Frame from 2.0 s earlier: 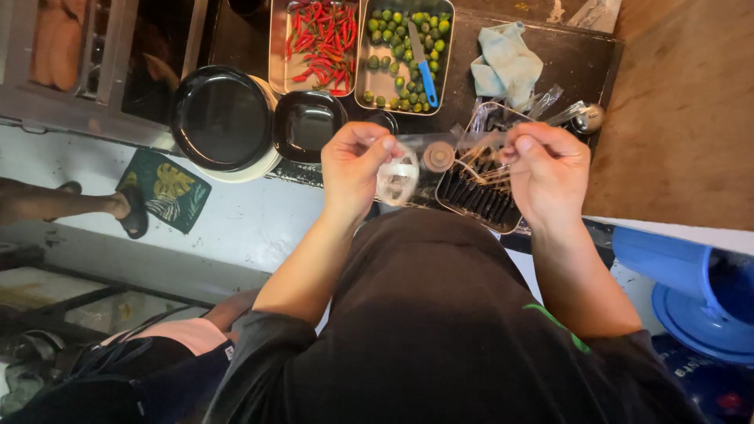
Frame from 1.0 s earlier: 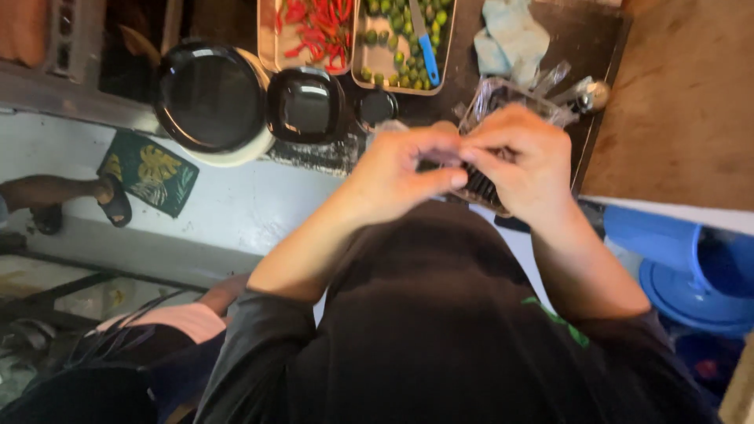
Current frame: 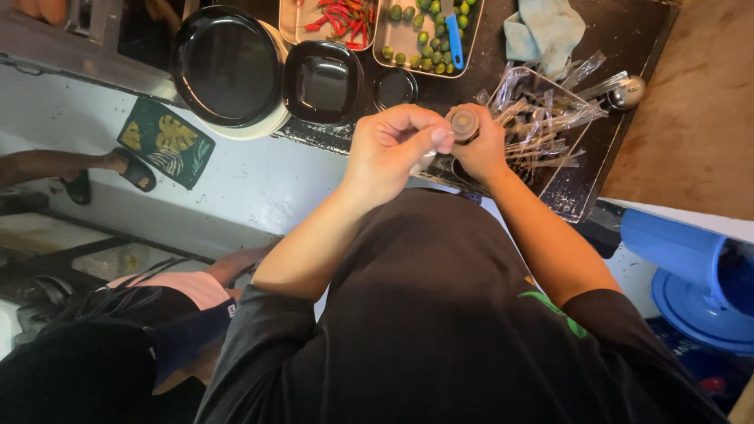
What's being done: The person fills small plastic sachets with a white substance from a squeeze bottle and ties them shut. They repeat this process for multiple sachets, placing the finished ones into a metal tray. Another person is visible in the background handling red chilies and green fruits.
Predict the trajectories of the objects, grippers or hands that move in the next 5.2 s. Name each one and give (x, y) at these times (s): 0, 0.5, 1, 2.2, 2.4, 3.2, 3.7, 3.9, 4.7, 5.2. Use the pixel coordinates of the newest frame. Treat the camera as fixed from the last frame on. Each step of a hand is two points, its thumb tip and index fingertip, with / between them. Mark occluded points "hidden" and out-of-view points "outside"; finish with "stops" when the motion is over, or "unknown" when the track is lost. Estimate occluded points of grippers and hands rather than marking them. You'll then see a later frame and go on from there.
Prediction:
squeeze bottle with white nozzle cap: (464, 125) (529, 137) (533, 144) (622, 136) (624, 143) (617, 154) (623, 145) (629, 136) (603, 138) (593, 139)
narrow clear plastic sachet: (431, 151) (467, 141) (476, 140) (492, 184) (481, 195) (524, 174) (512, 177) (512, 174) (518, 164) (520, 154)
left hand: (444, 129)/(447, 132) (463, 140)/(465, 134) (477, 143)/(471, 130) (513, 163)/(521, 178) (514, 165)/(505, 195) (522, 159)/(551, 174) (520, 160)/(553, 180) (520, 157)/(556, 173) (526, 156)/(554, 147) (523, 140)/(521, 157)
right hand: (437, 138)/(458, 109) (508, 154)/(525, 105) (522, 167)/(542, 113) (623, 87)/(612, 89) (630, 108)/(611, 94) (608, 142)/(613, 83) (641, 153)/(645, 71) (640, 144)/(650, 59) unknown

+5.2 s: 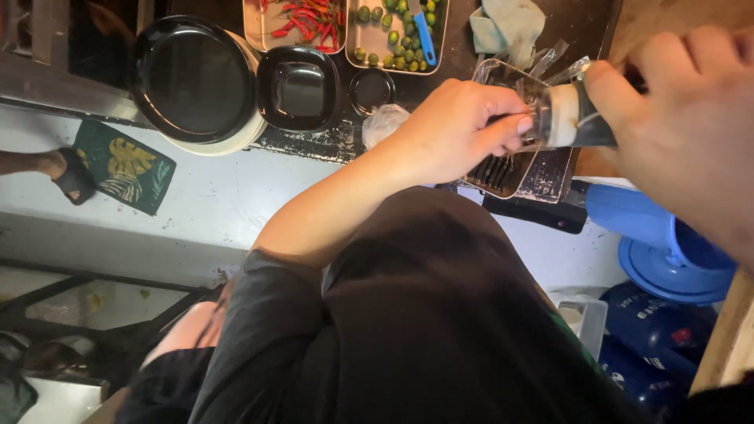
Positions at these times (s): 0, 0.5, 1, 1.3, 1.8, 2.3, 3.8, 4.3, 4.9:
squeeze bottle with white nozzle cap: (591, 114) (477, 87) (449, 95) stops
narrow clear plastic sachet: (523, 135) (452, 109) (464, 113) (477, 120) (495, 125) (496, 139) (391, 69) (431, 103) (433, 108)
left hand: (525, 121)/(523, 139) (454, 99)/(456, 115) (462, 114)/(467, 93) (473, 111)/(479, 69) (498, 136)/(490, 135) (481, 149)/(478, 146) (436, 103)/(429, 124) (447, 107)/(432, 127) (461, 111)/(439, 137)
right hand: (607, 110)/(608, 75) (447, 111)/(467, 78) (462, 113)/(482, 65) (484, 102)/(484, 107) (497, 108)/(508, 118) (530, 122)/(522, 129) (461, 115)/(495, 20) (457, 136)/(445, 101) (461, 132)/(447, 118)

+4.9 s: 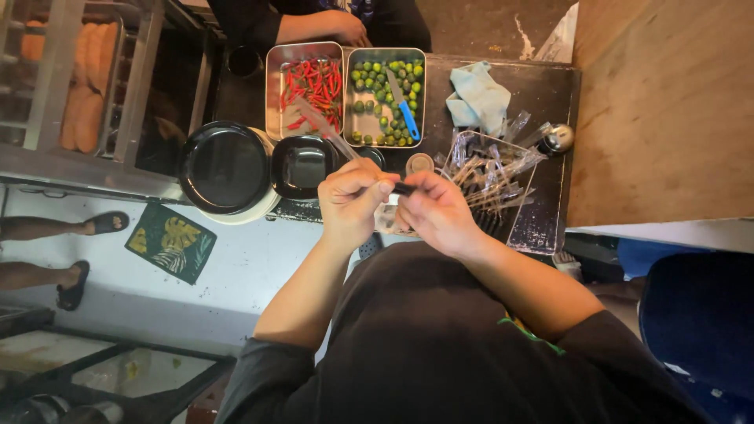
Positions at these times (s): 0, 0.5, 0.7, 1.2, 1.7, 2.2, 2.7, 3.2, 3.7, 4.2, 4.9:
narrow clear plastic sachet: (383, 179) (404, 181) (406, 197) (435, 210) (445, 208) (440, 222) (435, 226) (424, 212) (411, 224) (424, 217) (449, 202)
left hand: (395, 181)/(385, 201) (395, 182)/(392, 192) (398, 200)/(395, 204) (424, 239)/(424, 242) (439, 211)/(438, 212) (439, 221)/(437, 218) (432, 226)/(429, 220) (419, 206)/(418, 204) (419, 219)/(418, 208) (424, 214)/(421, 205) (442, 209)/(444, 205)
right hand: (415, 196)/(403, 186) (421, 192)/(419, 177) (413, 201)/(416, 187) (443, 189)/(447, 185) (463, 190)/(457, 216) (437, 226)/(459, 213) (434, 224)/(458, 213) (422, 206)/(440, 208) (419, 220)/(427, 205) (432, 200)/(429, 193) (464, 175)/(462, 180)

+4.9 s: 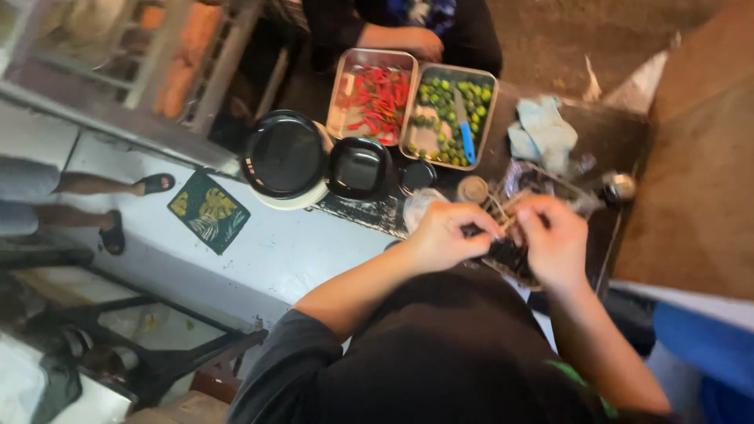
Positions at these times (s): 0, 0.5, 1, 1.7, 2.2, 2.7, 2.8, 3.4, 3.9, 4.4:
narrow clear plastic sachet: (500, 230) (517, 224) (534, 241) (550, 252) (546, 256) hidden hidden hidden hidden hidden
narrow clear plastic sachet: hidden hidden hidden hidden hidden hidden hidden (431, 208) (456, 200) (458, 199)
left hand: (491, 235)/(495, 232) (508, 214)/(514, 223) (544, 235)/(535, 247) (542, 255)/(548, 257) (533, 266)/(542, 264) (443, 229)/(447, 225) (431, 223)/(439, 215) (433, 213)/(425, 214) (460, 203)/(459, 201) (460, 196)/(459, 196)
right hand: (519, 205)/(516, 210) (578, 207)/(571, 211) (618, 211)/(612, 216) (649, 242)/(657, 240) (626, 268)/(627, 262) (598, 254)/(597, 251) (584, 249)/(582, 246) (554, 246)/(550, 244) (484, 242)/(505, 187) (470, 237)/(485, 195)

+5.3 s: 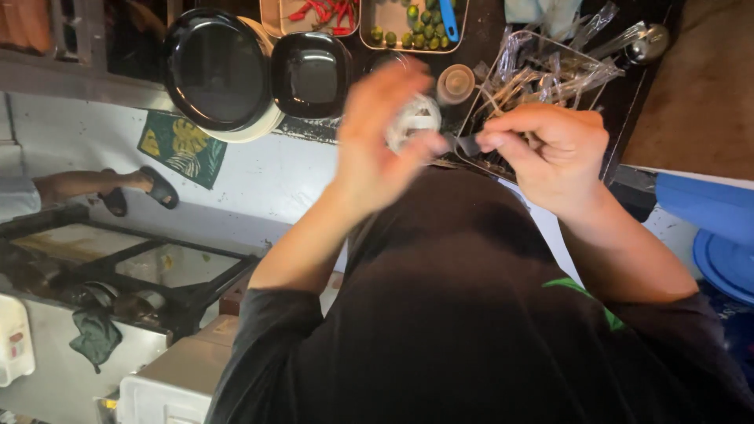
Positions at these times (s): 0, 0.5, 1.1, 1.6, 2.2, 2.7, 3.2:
squeeze bottle with white nozzle cap: (455, 84) (455, 84) (455, 84) (458, 85) (516, 115) (532, 114) (557, 107)
narrow clear plastic sachet: (467, 145) (457, 139) (424, 122) (413, 123) (443, 135) (455, 142) (480, 156)
left hand: (440, 131)/(427, 81) (456, 139)/(461, 139) (423, 124)/(427, 133) (410, 122)/(415, 136) (440, 139)/(437, 133) (456, 147)/(453, 138) (497, 148)/(493, 158)
right hand: (492, 127)/(482, 121) (461, 126)/(463, 126) (496, 91)/(487, 97) (434, 102)/(452, 72) (493, 125)/(512, 71) (539, 121)/(531, 70) (552, 83)/(538, 83)

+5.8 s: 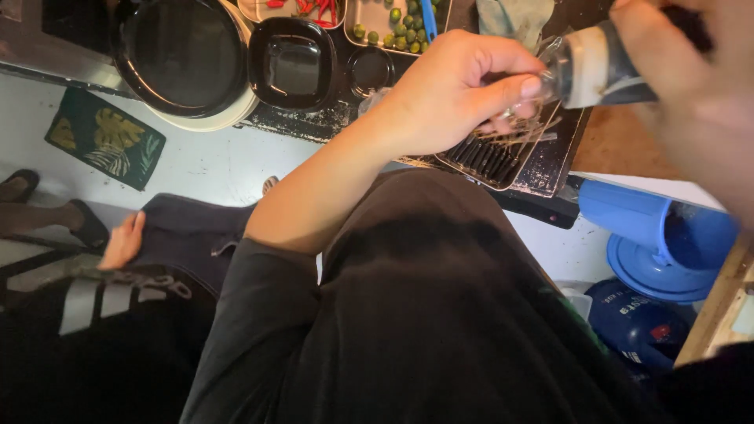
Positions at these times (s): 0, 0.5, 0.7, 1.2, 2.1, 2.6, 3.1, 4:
squeeze bottle with white nozzle cap: hidden (508, 73) (467, 77) hidden hidden hidden (472, 76) (472, 76)
narrow clear plastic sachet: (525, 106) (486, 77) (488, 55) (485, 58) (549, 89) (557, 92) (489, 115) (493, 122)
left hand: (537, 88)/(540, 103) (492, 63)/(492, 75) (483, 56)/(489, 50) (475, 71)/(474, 38) (537, 102)/(541, 101) (522, 100)/(530, 106) (501, 121)/(500, 121) (510, 115)/(497, 128)

